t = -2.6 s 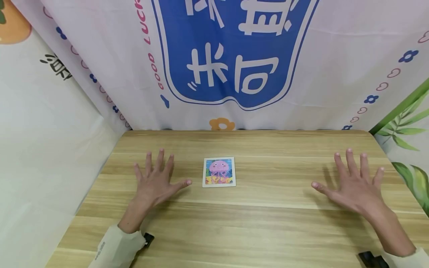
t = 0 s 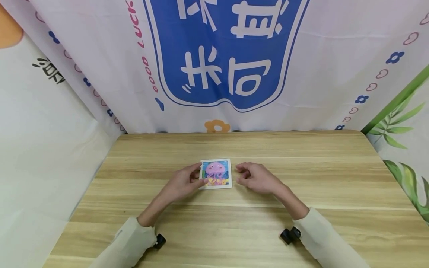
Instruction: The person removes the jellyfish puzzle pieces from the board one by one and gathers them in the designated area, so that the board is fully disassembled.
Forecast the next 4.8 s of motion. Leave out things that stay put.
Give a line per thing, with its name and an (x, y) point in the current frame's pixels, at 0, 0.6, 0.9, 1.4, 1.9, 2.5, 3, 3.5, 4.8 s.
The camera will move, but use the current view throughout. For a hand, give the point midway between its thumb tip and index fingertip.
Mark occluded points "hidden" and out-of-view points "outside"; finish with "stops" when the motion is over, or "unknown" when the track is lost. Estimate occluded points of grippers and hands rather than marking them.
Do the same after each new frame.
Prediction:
white square jellyfish puzzle board: (216, 173) (229, 176) (234, 178) stops
blue and pink corner puzzle piece: (207, 165) (220, 168) (225, 169) stops
pink jellyfish face puzzle piece: (216, 165) (229, 168) (234, 170) stops
blue corner puzzle piece with pink tab: (225, 165) (238, 168) (243, 169) stops
left hand: (199, 172) (212, 174) (217, 175) (218, 176) (218, 176) (216, 180) stops
right hand: (231, 173) (238, 176) (243, 177) (243, 178) (243, 175) (233, 168) (221, 167) (220, 169) (219, 170)

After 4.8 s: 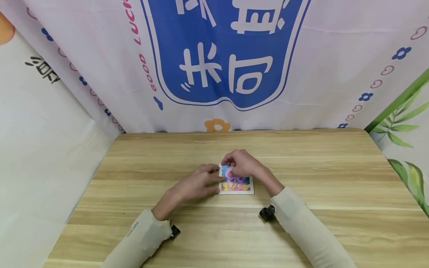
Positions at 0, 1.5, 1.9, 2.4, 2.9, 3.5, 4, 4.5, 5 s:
blue and pink corner puzzle piece: (227, 170) (234, 168) (242, 170) (250, 170) (258, 169) (260, 166) (260, 165) (259, 165) hidden
right hand: (219, 171) (228, 163) (235, 165) (244, 165) (251, 163) (253, 160) (253, 161) (250, 160) (236, 165)

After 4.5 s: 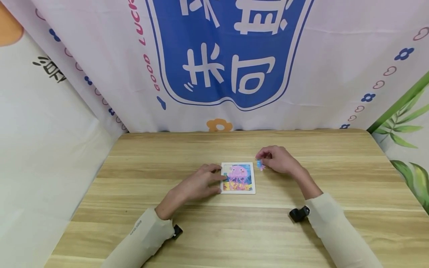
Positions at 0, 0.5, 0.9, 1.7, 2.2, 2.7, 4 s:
right hand: (252, 160) (238, 164) (233, 167) (232, 169) (232, 169) (232, 170) (236, 163)

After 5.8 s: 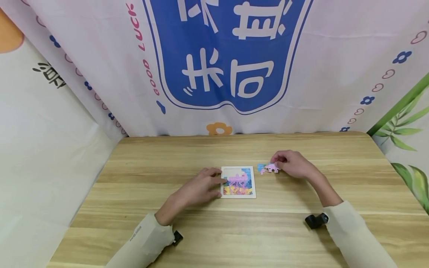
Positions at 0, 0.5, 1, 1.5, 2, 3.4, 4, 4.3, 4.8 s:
right hand: (268, 164) (267, 164) (267, 162) (268, 163) (268, 166) (248, 168) (241, 171) (241, 172) (239, 174)

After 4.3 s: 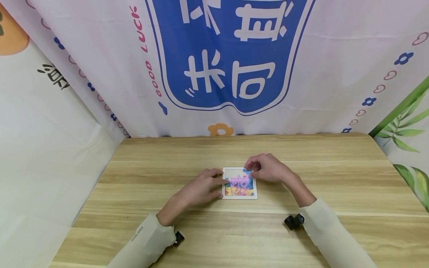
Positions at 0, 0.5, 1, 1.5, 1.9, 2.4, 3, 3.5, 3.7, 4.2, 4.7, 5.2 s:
blue corner puzzle piece with pink tab: (247, 173) (247, 173) (247, 173) (246, 172) (247, 173) (253, 171) (268, 170) (277, 170) (281, 170) (287, 171) (290, 170) (287, 170)
right hand: (242, 173) (240, 175) (241, 174) (241, 171) (241, 169) (248, 166) (262, 165) (269, 165) (272, 165) (279, 165) stops

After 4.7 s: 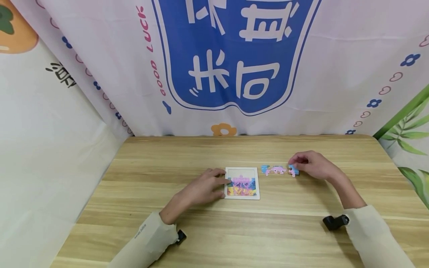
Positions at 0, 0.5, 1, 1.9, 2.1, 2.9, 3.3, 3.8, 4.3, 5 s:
left hand: (222, 188) (222, 188) (222, 188) (222, 188) (222, 189) (222, 194) (221, 197) (220, 198) (218, 200) (218, 200)
right hand: (285, 165) (283, 166) (283, 167) (279, 166) (275, 166) (253, 168) (241, 172) (226, 179) stops

